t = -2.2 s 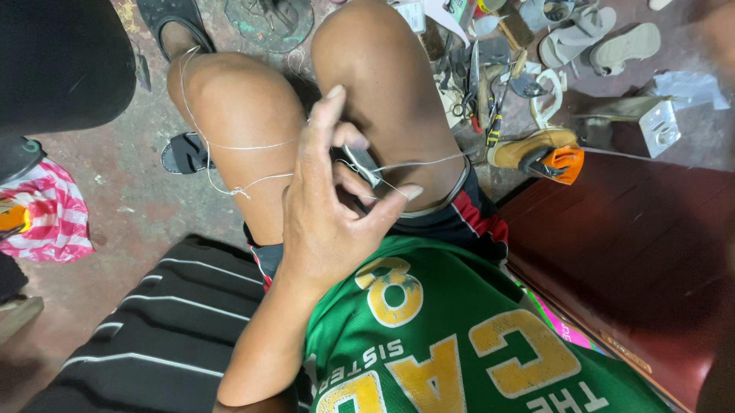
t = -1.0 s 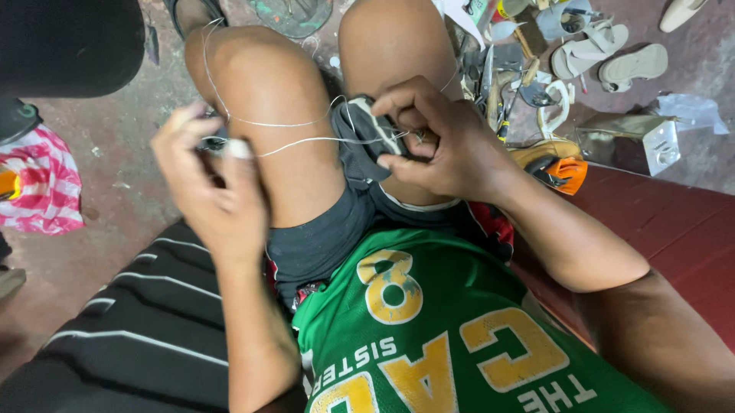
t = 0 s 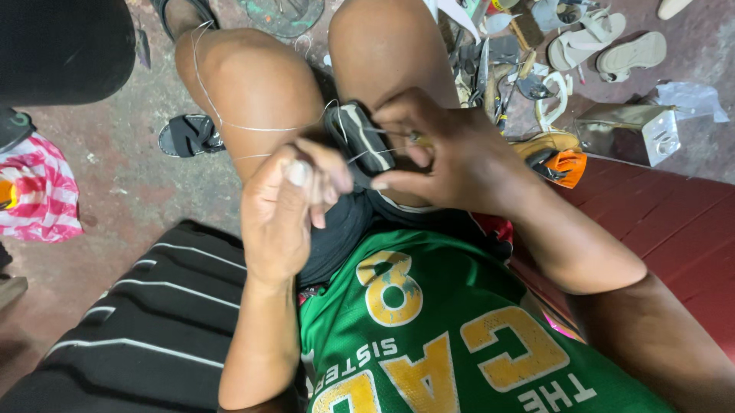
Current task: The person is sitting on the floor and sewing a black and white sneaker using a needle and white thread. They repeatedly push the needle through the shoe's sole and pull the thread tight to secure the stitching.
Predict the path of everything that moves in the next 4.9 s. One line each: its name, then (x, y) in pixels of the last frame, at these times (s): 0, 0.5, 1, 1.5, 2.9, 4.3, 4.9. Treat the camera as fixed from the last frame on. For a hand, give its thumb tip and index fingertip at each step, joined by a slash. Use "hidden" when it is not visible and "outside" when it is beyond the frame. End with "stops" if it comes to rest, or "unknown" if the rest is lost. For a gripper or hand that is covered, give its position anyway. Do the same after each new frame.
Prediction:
black and white sneaker: (358, 140) (349, 119) (372, 144) (389, 135) (467, 103) (456, 106) (422, 113)
sewing awl with yellowish handle: (418, 139) (398, 138) (449, 139) (491, 139) hidden (478, 131) (503, 121)
white thread: (247, 128) (242, 128) (242, 132) (261, 99) (317, 63) (300, 78) (292, 77)
left hand: (300, 166)/(322, 183) (374, 162)/(354, 146) (407, 180)/(366, 139) (438, 152)/(449, 110) (467, 149)/(438, 118) (464, 142)/(440, 107) (400, 164)/(381, 115)
right hand: (379, 179)/(389, 122) (359, 141)/(379, 148) (420, 92)/(427, 108) (534, 74)/(509, 106) (515, 160)/(492, 122) (480, 127)/(470, 118) (480, 126)/(473, 114)

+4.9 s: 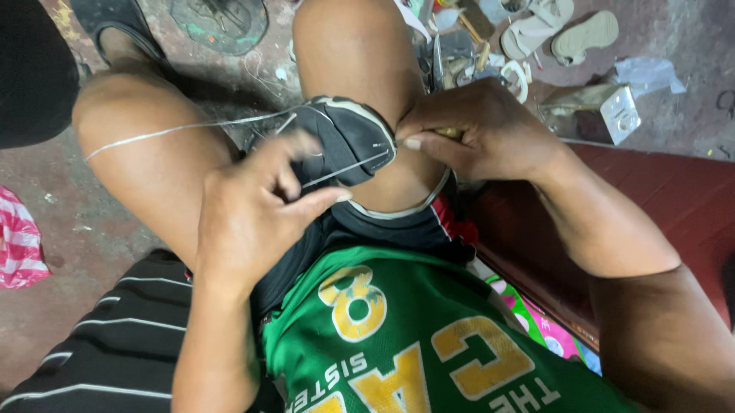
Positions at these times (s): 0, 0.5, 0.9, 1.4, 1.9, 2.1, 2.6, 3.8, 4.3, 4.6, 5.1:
black and white sneaker: (342, 142) (351, 140) (344, 131) (349, 134) (360, 146) (332, 151) (332, 151) (309, 161) (321, 164) (319, 159) (316, 158)
sewing awl with yellowish handle: (434, 135) (438, 139) (413, 152) (406, 155) (462, 133) (426, 175) (411, 180) hidden (441, 190) (392, 184) (393, 176)
white thread: (207, 124) (215, 118) (219, 114) (225, 114) (229, 110) (226, 107) (230, 103) (212, 108) (208, 112) (207, 108) (220, 167)
left hand: (337, 190)/(306, 147) (312, 138)/(324, 148) (365, 160)/(364, 145) (365, 164)/(361, 158) (370, 184)/(348, 153) (390, 201)/(370, 165) (353, 194)/(346, 189) (413, 242)/(321, 131) (325, 228)/(318, 183) (329, 201)/(319, 196) (138, 193)/(120, 251)
right hand: (413, 142)/(404, 132) (416, 147)/(404, 141) (423, 152)/(406, 143) (415, 161)/(431, 153) (441, 148)/(503, 138) (414, 187)/(465, 165) (391, 237)/(388, 184) (462, 133)/(438, 99) (413, 214)/(389, 164) (357, 208)/(346, 166) (357, 194)/(347, 157)

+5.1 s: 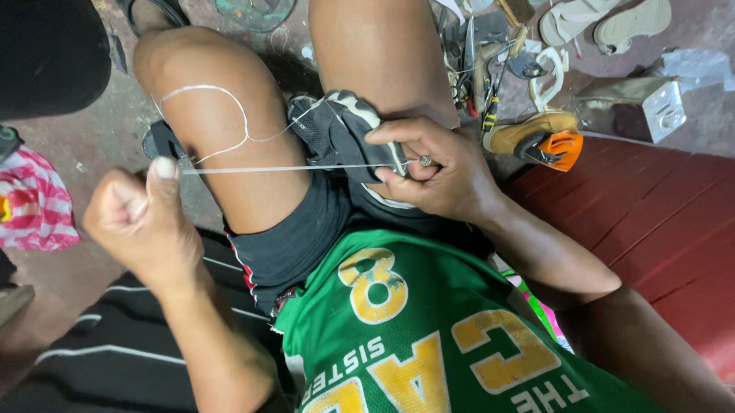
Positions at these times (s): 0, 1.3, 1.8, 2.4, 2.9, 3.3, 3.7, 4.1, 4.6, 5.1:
black and white sneaker: (350, 135) (349, 136) (360, 127) (351, 118) (350, 129) (344, 136) (355, 127) (351, 121) (344, 124) (364, 120)
sewing awl with yellowish handle: (425, 161) (428, 156) (412, 100) (390, 25) (427, 72) (452, 103) (415, 168) (410, 161) (418, 153) (426, 145)
white thread: (246, 138) (253, 126) (252, 131) (255, 140) (260, 131) (245, 129) (251, 125) (246, 125) (238, 136) (242, 134)
left hand: (163, 158)/(141, 216) (318, 177)/(322, 179) (389, 170)/(348, 168) (375, 154)/(362, 150) (372, 153)/(324, 164) (399, 176)/(350, 158) (399, 178)/(354, 159) (399, 175)/(362, 145) (393, 163)/(366, 135) (400, 162)/(367, 136)
right hand: (385, 177)/(380, 138) (382, 194)/(388, 120) (439, 137)/(438, 162) (371, 49)/(398, 89) (440, 75)/(448, 117) (459, 111)/(460, 113) (436, 176)/(406, 156) (447, 175)/(408, 147) (446, 151)/(421, 140) (436, 142)/(418, 140)

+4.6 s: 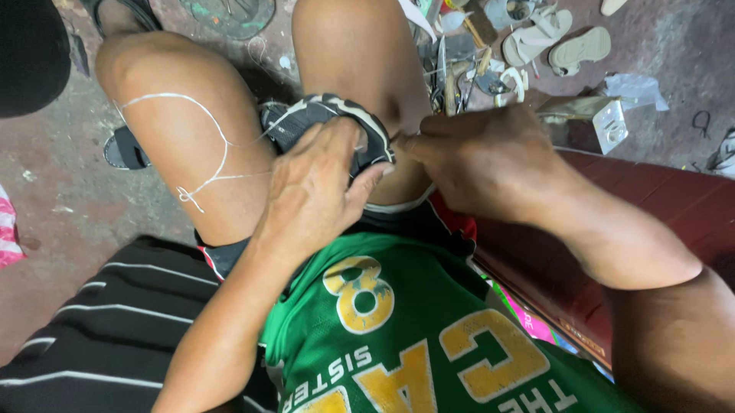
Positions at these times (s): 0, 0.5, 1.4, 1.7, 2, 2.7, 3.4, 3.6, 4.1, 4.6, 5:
black and white sneaker: (339, 128) (360, 124) (353, 122) (356, 129) (360, 127) (354, 125) (352, 139) (352, 139) (352, 139) (352, 139) (318, 150)
sewing awl with yellowish handle: (408, 158) (415, 150) (429, 134) (432, 133) (429, 132) (407, 142) (478, 118) (480, 123) (462, 156) (448, 165) (436, 172)
white thread: (226, 143) (231, 141) (211, 135) (196, 150) (198, 140) (227, 135) (248, 128) (242, 117) (250, 108) (239, 112) (239, 115)
left hand: (383, 169)/(357, 141) (390, 167)/(357, 142) (374, 169)/(345, 146) (340, 191)/(327, 189) (339, 134)/(345, 137) (371, 150)/(353, 141) (343, 175)/(332, 162) (320, 167)/(303, 156) (391, 178)/(382, 170) (351, 219)/(370, 169) (399, 226)/(366, 142)
right hand: (434, 156)/(409, 146) (424, 147)/(407, 146) (422, 144)/(417, 133) (427, 140)/(414, 130) (422, 141)/(411, 131) (446, 141)/(433, 136) (448, 128)/(503, 124) (452, 130)/(497, 130) (432, 165)/(481, 151) (423, 217)/(416, 211) (408, 195)/(409, 182)

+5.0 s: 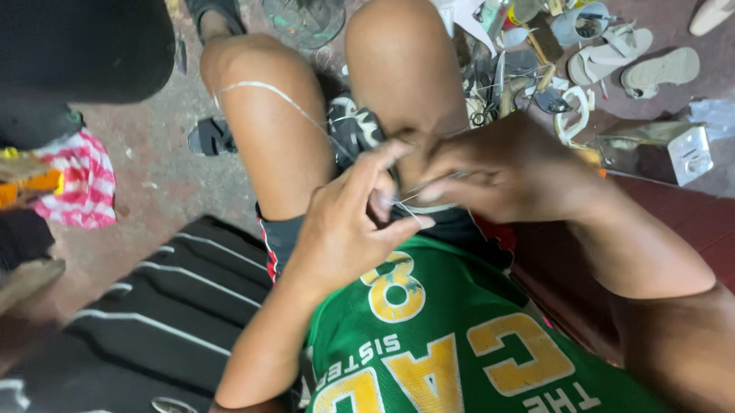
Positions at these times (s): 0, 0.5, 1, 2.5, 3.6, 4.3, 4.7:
black and white sneaker: (356, 138) (358, 138) (369, 136) (370, 131) (378, 135) (369, 107) (376, 108)
sewing awl with yellowish handle: (465, 176) (461, 187) (458, 197) (441, 159) (442, 164) (421, 124) (425, 108)
white thread: (293, 106) (298, 111) (298, 99) (309, 147) (290, 150) (289, 156) (290, 158)
left hand: (424, 222)/(401, 139) (437, 228)/(387, 116) (434, 214)/(386, 109) (285, 161)/(275, 145) (369, 178)/(371, 167) (408, 165)/(388, 149) (418, 162)/(385, 159)
right hand: (435, 195)/(438, 183) (643, 68)/(641, 43) (473, 205)/(441, 181) (405, 174)/(404, 134) (400, 191)/(404, 128) (388, 118)/(415, 128) (391, 99)/(422, 109)

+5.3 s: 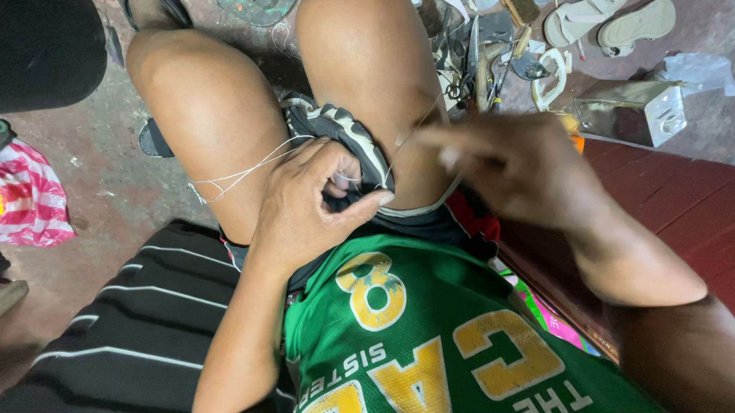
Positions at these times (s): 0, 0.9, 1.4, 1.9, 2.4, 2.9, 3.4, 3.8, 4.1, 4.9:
black and white sneaker: (347, 147) (352, 146) (345, 140) (345, 152) (339, 148) (339, 151) (346, 147) (329, 148) (332, 145) (339, 143)
sewing awl with yellowish handle: (423, 138) (402, 171) (412, 171) (422, 171) (426, 171) (436, 155) (458, 142) (406, 171) (404, 174) (400, 172)
white thread: (247, 172) (249, 172) (245, 173) (241, 180) (241, 184) (229, 186) (308, 206) (224, 207) (234, 199) (245, 198)
left hand: (385, 196)/(351, 177) (387, 196)/(352, 179) (387, 187)/(356, 169) (366, 176)/(357, 168) (367, 173)/(353, 166) (362, 169)/(350, 165) (294, 217)/(284, 212) (339, 175)/(345, 167) (355, 188)/(353, 176) (367, 181)/(355, 182)
right hand: (446, 157)/(426, 137) (444, 188)/(407, 165) (449, 203)/(413, 170) (447, 169)/(399, 169) (422, 177)/(399, 173) (412, 168)/(399, 166) (434, 155)/(425, 154) (425, 168)/(404, 163) (431, 173)/(403, 165) (411, 171)/(430, 164)

